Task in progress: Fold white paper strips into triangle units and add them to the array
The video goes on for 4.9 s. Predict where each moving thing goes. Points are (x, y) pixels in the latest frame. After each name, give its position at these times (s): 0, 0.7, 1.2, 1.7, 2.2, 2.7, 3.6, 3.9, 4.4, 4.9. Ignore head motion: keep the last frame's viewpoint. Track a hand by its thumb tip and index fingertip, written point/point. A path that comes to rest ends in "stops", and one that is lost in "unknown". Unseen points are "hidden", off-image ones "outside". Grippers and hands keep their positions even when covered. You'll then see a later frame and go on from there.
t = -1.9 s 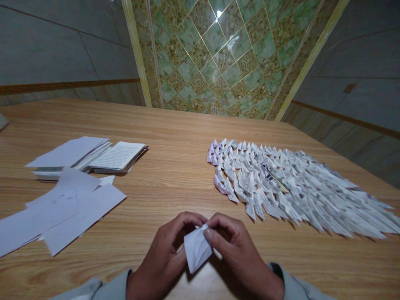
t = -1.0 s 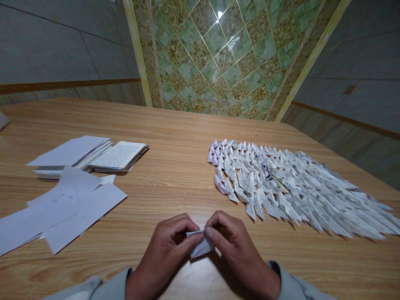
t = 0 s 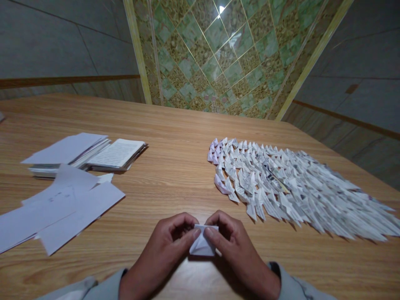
small folded white paper: (202, 241) (210, 230) (209, 237) (198, 235) (202, 238) (205, 234) (204, 240) (203, 237) (207, 238) (204, 235)
left hand: (203, 231)/(200, 237) (203, 237)/(200, 232) (203, 237)/(202, 246) (194, 220)/(188, 215) (204, 237)/(201, 240) (199, 233)/(201, 241) (203, 242)/(207, 245) (199, 231)/(200, 242) (202, 234)/(204, 238) (199, 229)/(202, 240)
right hand: (206, 226)/(210, 239) (213, 218)/(215, 232) (207, 225)/(211, 235) (207, 232)/(210, 242) (206, 232)/(210, 244) (209, 232)/(215, 241) (205, 239)/(209, 244) (205, 233)/(212, 244) (212, 228)/(215, 243) (211, 227)/(215, 241)

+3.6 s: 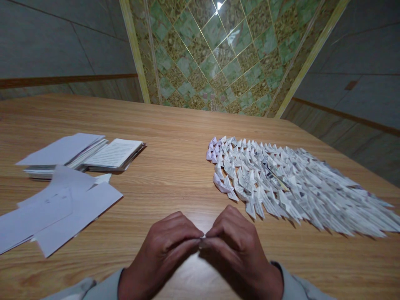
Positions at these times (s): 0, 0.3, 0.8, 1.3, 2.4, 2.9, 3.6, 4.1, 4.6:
small folded white paper: (202, 239) (202, 237) (205, 238) (203, 235) (205, 226) (204, 230) stops
left hand: (202, 241)/(206, 245) (198, 231)/(199, 241) (201, 234)/(203, 237) (198, 228)/(200, 240) (201, 234)/(204, 233) (199, 230)/(200, 238) (193, 220)/(196, 224) (199, 220)/(196, 228) (201, 224)/(195, 228)
right hand: (203, 238)/(208, 244) (203, 232)/(210, 243) (210, 227)/(213, 242) (210, 226)/(214, 240) (210, 220)/(207, 225) (213, 229)/(205, 232) (214, 224)/(208, 223) (213, 223)/(208, 225) (209, 230)/(208, 221)

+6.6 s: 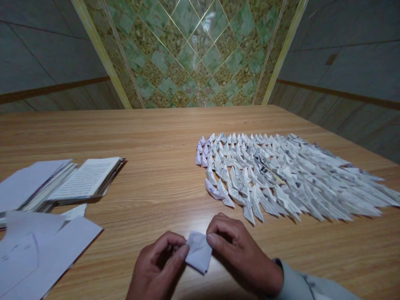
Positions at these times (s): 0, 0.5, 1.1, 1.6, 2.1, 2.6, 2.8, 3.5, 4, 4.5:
small folded white paper: (199, 252) (205, 254) (203, 253) (198, 245) (202, 245) (199, 244) stops
left hand: (188, 245)/(186, 257) (199, 254)/(195, 264) (196, 250)/(194, 255) (194, 250)/(186, 253) (193, 250)/(197, 252) (194, 253)/(193, 263) (192, 251)/(191, 261) (192, 245)/(191, 255) (192, 248)/(189, 257) (189, 246)/(187, 253)
right hand: (203, 238)/(209, 252) (197, 256)/(211, 264) (205, 242)/(199, 229) (197, 260)/(203, 246) (206, 241)/(210, 253) (205, 249)/(207, 253) (207, 244)/(205, 245) (207, 241)/(203, 239) (207, 243)/(204, 240) (206, 242)/(208, 243)

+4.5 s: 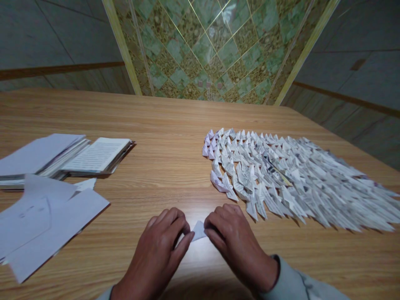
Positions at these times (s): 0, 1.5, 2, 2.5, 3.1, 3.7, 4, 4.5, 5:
small folded white paper: (198, 232) (199, 236) (196, 237) (197, 241) (195, 235) (195, 250) (195, 239) (196, 248) (203, 225)
left hand: (190, 232)/(187, 238) (193, 235)/(197, 241) (191, 233)/(191, 244) (190, 238)/(189, 249) (187, 229)/(188, 236) (193, 239)/(189, 253) (190, 234)/(187, 247) (191, 238)/(193, 254) (182, 224)/(185, 221)
right hand: (206, 231)/(208, 232) (199, 237)/(203, 242) (199, 238)/(202, 242) (199, 241)/(203, 245) (203, 236)/(208, 239) (201, 252)/(207, 248) (204, 236)/(209, 242) (198, 240)/(204, 252) (210, 225)/(209, 237)

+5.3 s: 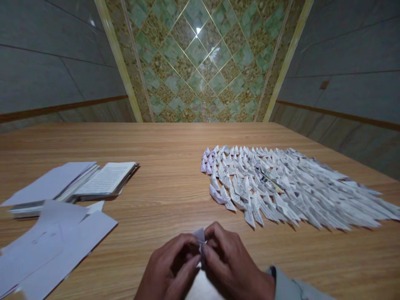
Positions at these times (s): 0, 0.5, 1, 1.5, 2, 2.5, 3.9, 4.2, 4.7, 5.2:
small folded white paper: (200, 240) (199, 246) (200, 246) (201, 246) (202, 246) (201, 248) (202, 247) (203, 240) (209, 237) (204, 246)
left hand: (201, 256)/(203, 257) (202, 260)/(198, 260) (202, 262)/(201, 241) (204, 261)/(206, 238) (205, 258)/(208, 235) (205, 255)/(209, 233) (205, 246)/(209, 231) (205, 240)/(207, 227) (214, 237)/(205, 226) (205, 236)/(203, 226)
right hand: (204, 247)/(203, 250) (201, 257)/(202, 255) (198, 254)/(201, 244) (202, 253)/(199, 242) (204, 249)/(198, 241) (203, 250)/(195, 242) (205, 244)/(193, 235) (212, 241)/(201, 232) (214, 237)/(206, 236) (212, 245)/(194, 242)

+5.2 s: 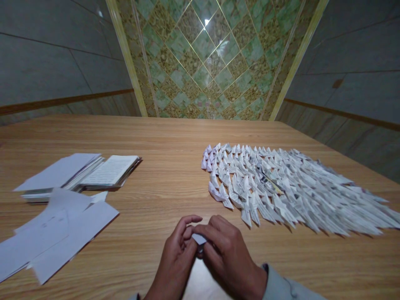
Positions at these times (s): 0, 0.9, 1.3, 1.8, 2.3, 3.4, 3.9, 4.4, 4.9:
left hand: (201, 231)/(200, 222) (205, 237)/(201, 224) (207, 245)/(205, 255) (208, 243)/(206, 259) (209, 246)/(207, 253) (202, 237)/(202, 248) (200, 233)/(199, 240) (199, 234)/(198, 243) (202, 238)/(202, 248)
right hand: (207, 240)/(190, 236) (202, 234)/(201, 237) (201, 238)/(203, 242) (204, 231)/(207, 237) (204, 232)/(206, 238) (201, 235)/(203, 243) (206, 232)/(206, 239) (205, 232)/(208, 243) (206, 231)/(209, 241)

